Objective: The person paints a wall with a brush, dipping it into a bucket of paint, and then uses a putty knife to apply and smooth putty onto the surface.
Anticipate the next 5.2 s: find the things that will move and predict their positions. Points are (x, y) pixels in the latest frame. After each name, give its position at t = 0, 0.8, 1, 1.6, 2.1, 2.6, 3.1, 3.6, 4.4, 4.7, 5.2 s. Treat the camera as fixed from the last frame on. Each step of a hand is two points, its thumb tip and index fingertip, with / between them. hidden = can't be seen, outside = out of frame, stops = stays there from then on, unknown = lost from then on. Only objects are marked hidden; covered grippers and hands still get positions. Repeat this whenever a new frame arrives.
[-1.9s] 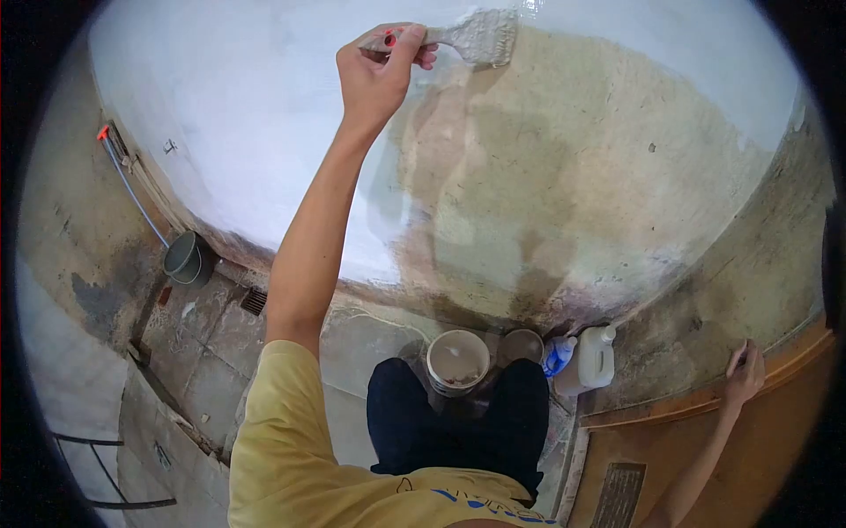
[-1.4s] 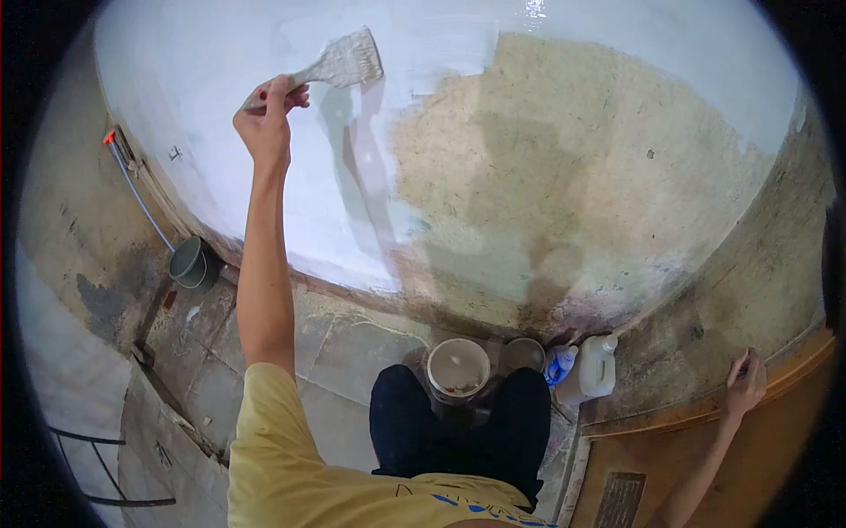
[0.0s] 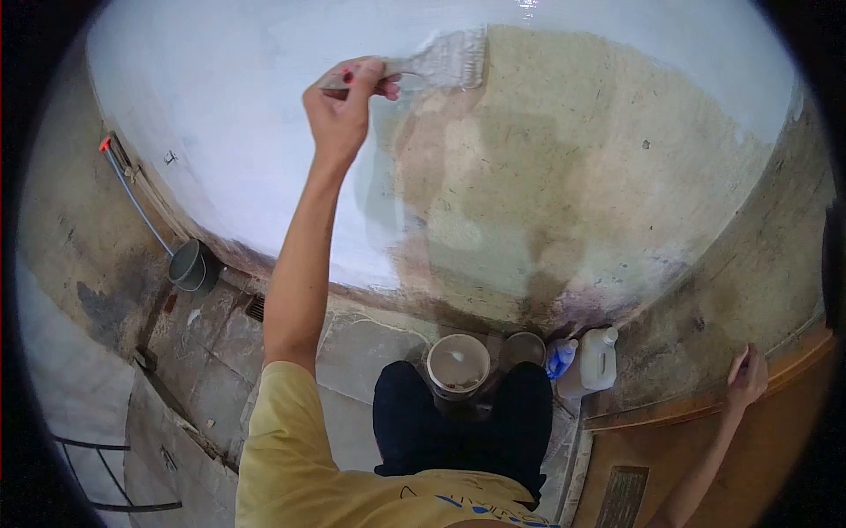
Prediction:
wide paint brush: (422, 65) (390, 185) (441, 297) (458, 372) (454, 347) (447, 351) (441, 356) (439, 234) (494, 52) (513, 54) (520, 86)
left hand: (372, 59)/(381, 61) (351, 186)/(356, 186) (426, 290)/(426, 295) (462, 362)/(456, 362) (451, 344)/(448, 345) (441, 351)/(440, 354) (421, 354)/(425, 363) (395, 247)/(408, 253) (460, 46)/(461, 48) (510, 55)/(497, 51) (512, 87)/(503, 85)

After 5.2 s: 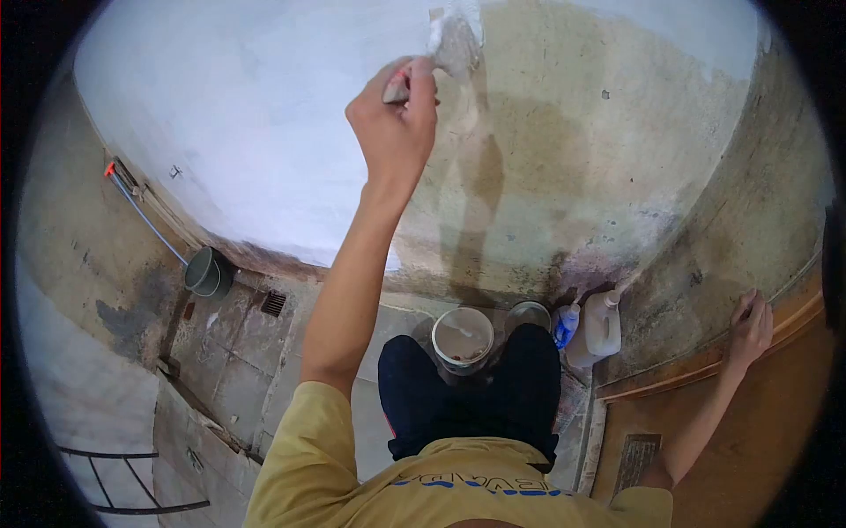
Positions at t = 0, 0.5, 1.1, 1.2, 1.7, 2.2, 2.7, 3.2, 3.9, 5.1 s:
wide paint brush: (440, 57) (522, 38) (544, 35) (529, 44) (603, 55) (614, 57) (490, 120) (468, 69) (364, 50) (385, 60)
left hand: (430, 59)/(429, 59) (524, 50)/(512, 46) (551, 53)/(543, 54) (530, 59)/(524, 57) (615, 66)/(602, 70) (657, 88)/(655, 85) (466, 128)/(467, 121) (450, 66)/(447, 66) (323, 48)/(336, 51) (355, 61)/(366, 64)

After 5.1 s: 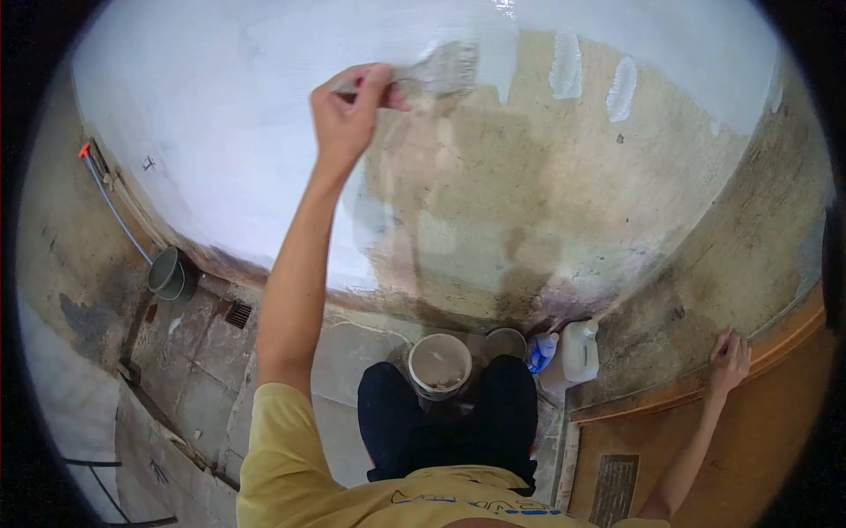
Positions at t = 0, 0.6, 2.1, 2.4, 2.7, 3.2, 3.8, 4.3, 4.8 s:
wide paint brush: (418, 71) (452, 52) (573, 72) (540, 62) (467, 49) (467, 42) (370, 41) (314, 69) (546, 10)
left hand: (385, 66)/(394, 71) (419, 37)/(428, 47) (556, 57)/(556, 66) (520, 45)/(521, 55) (436, 35)/(440, 43) (424, 24)/(430, 36) (325, 34)/(334, 41) (263, 76)/(276, 77) outside

